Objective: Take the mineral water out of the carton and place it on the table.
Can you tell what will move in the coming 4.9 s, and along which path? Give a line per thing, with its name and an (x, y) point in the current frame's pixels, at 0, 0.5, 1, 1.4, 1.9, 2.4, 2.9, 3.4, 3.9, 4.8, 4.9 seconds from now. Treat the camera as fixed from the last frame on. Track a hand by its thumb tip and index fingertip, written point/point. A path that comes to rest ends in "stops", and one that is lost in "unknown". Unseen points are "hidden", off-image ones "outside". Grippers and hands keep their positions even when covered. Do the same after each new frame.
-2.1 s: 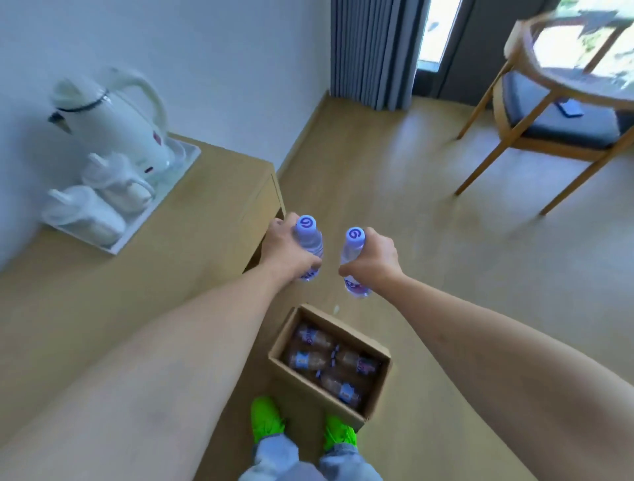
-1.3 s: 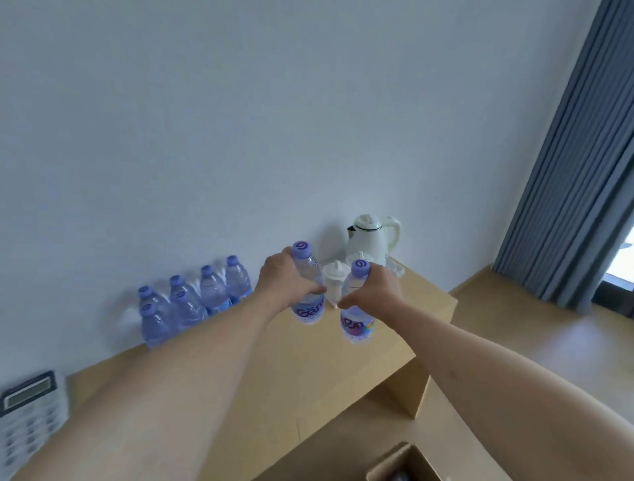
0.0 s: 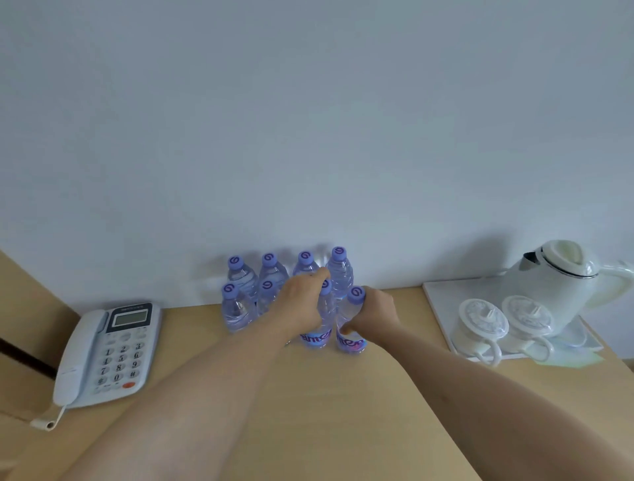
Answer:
clear water bottle with purple cap: (319, 317) (312, 314) (311, 321) (309, 316) (308, 308) stops
clear water bottle with purple cap: (352, 321) (338, 308) stops
left hand: (310, 312)/(319, 290) (298, 295)/(312, 279) (306, 305)/(322, 272) (355, 332)/(359, 280) outside/(558, 435) outside outside outside outside outside outside
right hand: (345, 331)/(354, 312) (324, 316)/(337, 296) (337, 315)/(358, 283) (369, 357)/(402, 296) outside outside outside outside outside outside outside

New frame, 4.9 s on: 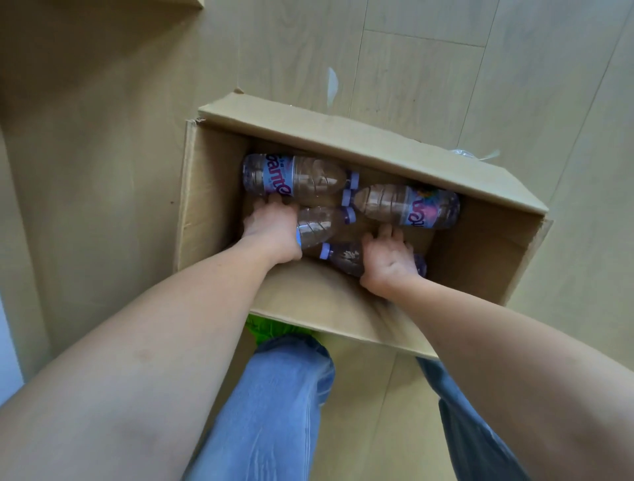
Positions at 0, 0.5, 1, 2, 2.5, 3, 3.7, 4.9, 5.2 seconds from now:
clear water bottle with purple cap: (369, 260) (385, 257) hidden hidden hidden hidden hidden hidden hidden
left hand: (297, 254)/(293, 215) (304, 284)/(275, 229) unknown
right hand: (369, 274)/(369, 242) (386, 295)/(402, 250) unknown

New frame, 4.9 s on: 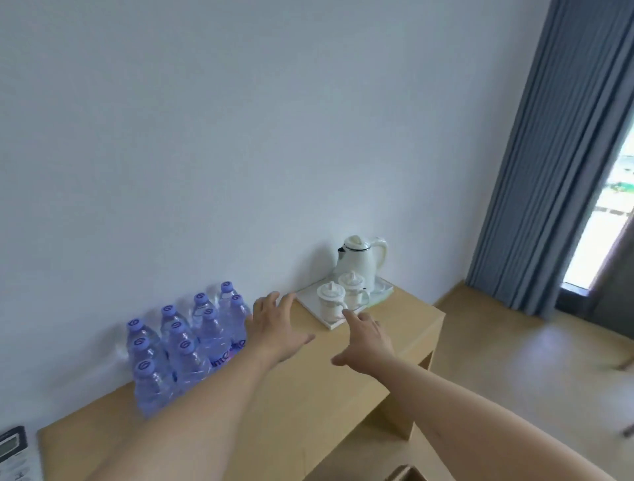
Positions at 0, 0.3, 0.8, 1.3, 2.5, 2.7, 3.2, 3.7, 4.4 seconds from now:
clear water bottle with purple cap: hidden outside outside outside outside outside (489, 445) (484, 341) (287, 325)
clear water bottle with purple cap: hidden hidden outside outside outside outside outside (534, 360) (330, 330)
left hand: (315, 332)/(294, 294) (433, 349)/(413, 304) (555, 441)/(531, 396) outside/(492, 469) outside outside (485, 466)/(486, 438) (488, 356)/(471, 329) (304, 326)/(286, 296)
right hand: (332, 360)/(345, 311) (443, 380)/(461, 330) (567, 477)/(579, 433) outside outside outside outside/(530, 479) (513, 363)/(532, 347) (318, 334)/(336, 309)

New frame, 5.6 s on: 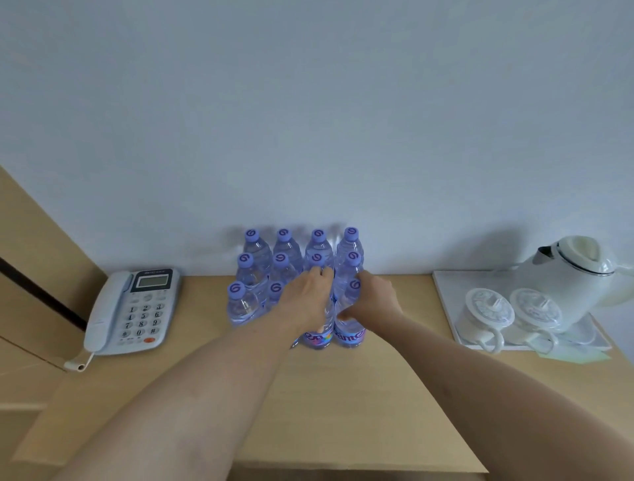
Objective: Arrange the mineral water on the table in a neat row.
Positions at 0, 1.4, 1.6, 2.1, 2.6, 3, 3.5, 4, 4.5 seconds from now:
clear water bottle with purple cap: (244, 307) (228, 321) (229, 321) (232, 322) (229, 323) (232, 322) (241, 321) stops
clear water bottle with purple cap: (276, 297) (276, 297) (276, 297) (276, 297) (276, 297) (276, 297) (276, 297) (276, 323) (275, 322)
clear water bottle with purple cap: (319, 319) (300, 331) stops
clear water bottle with purple cap: (350, 314) (345, 330) stops
left hand: (313, 320)/(323, 287) (212, 258)/(217, 248) (209, 260)/(217, 249) (212, 267)/(217, 252) (211, 265)/(216, 252) (213, 269)/(217, 255) (215, 269)/(222, 256) (221, 307)/(238, 275) (234, 303)/(235, 287)
right hand: (339, 318)/(357, 294) (242, 287)/(240, 291) (229, 298)/(241, 291) (237, 289)/(241, 289) (229, 300)/(234, 292) (234, 301)/(235, 293) (240, 311)/(245, 282) (263, 298)/(278, 292) (262, 297)/(276, 292)

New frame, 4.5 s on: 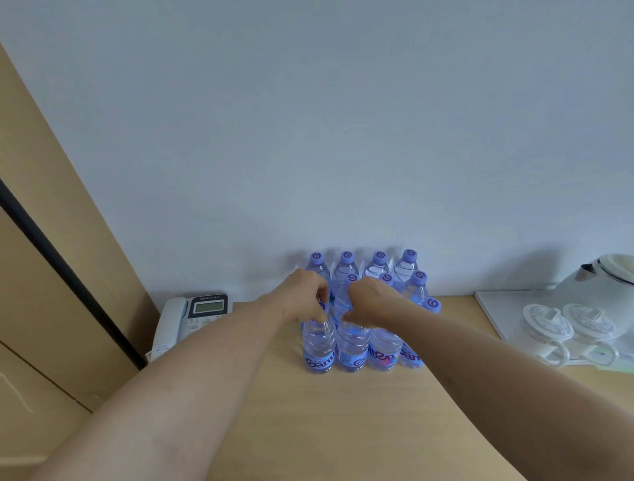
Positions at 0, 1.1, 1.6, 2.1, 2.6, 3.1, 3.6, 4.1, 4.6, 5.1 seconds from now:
clear water bottle with purple cap: (413, 349) (413, 349) (413, 349) (413, 349) (413, 349) (413, 349) (413, 349) (413, 349) (420, 337) (426, 335)
left hand: (320, 320)/(323, 305) (324, 284)/(315, 284) (323, 283)/(316, 281) (325, 285)/(313, 286) (330, 282)/(322, 272) (341, 281)/(334, 274) (348, 282)/(342, 271) (356, 279)/(349, 270) (369, 280)/(367, 268) (364, 271)/(363, 261)
right hand: (345, 315)/(363, 309) (343, 320)/(367, 309) (351, 317)/(365, 307) (353, 318)/(364, 308) (353, 320)/(352, 294) (392, 315)/(401, 309) (388, 321)/(403, 310) (383, 297)/(396, 292) (425, 304)/(429, 300) (419, 300)/(427, 292)

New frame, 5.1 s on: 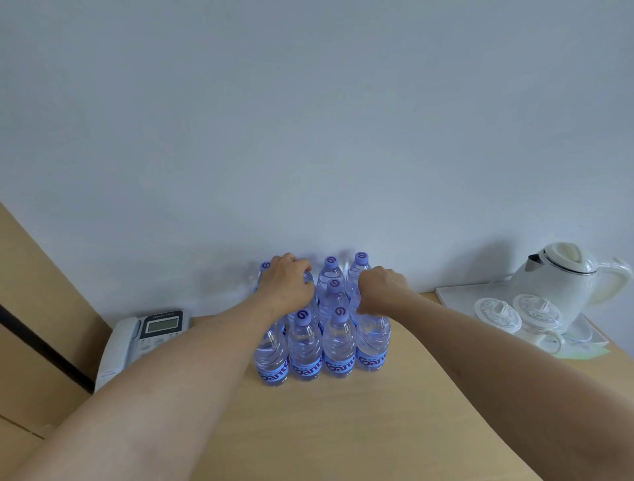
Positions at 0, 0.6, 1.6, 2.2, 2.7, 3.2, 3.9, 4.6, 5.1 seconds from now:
clear water bottle with purple cap: (373, 338) (373, 306) stops
left hand: (307, 279)/(308, 268) (237, 280)/(237, 267) (224, 281)/(226, 271) (219, 285)/(220, 276) (223, 287)/(224, 276) (225, 284)/(226, 273) (231, 283)/(232, 272) (245, 280)/(246, 270) (254, 286)/(258, 276)
right hand: (364, 304)/(369, 296) (261, 290)/(272, 287) (261, 297)/(262, 295) (269, 292)/(263, 295) (270, 288)/(266, 293) (264, 296)/(261, 293) (261, 293)/(262, 291) (284, 290)/(301, 286) (289, 290)/(301, 288)

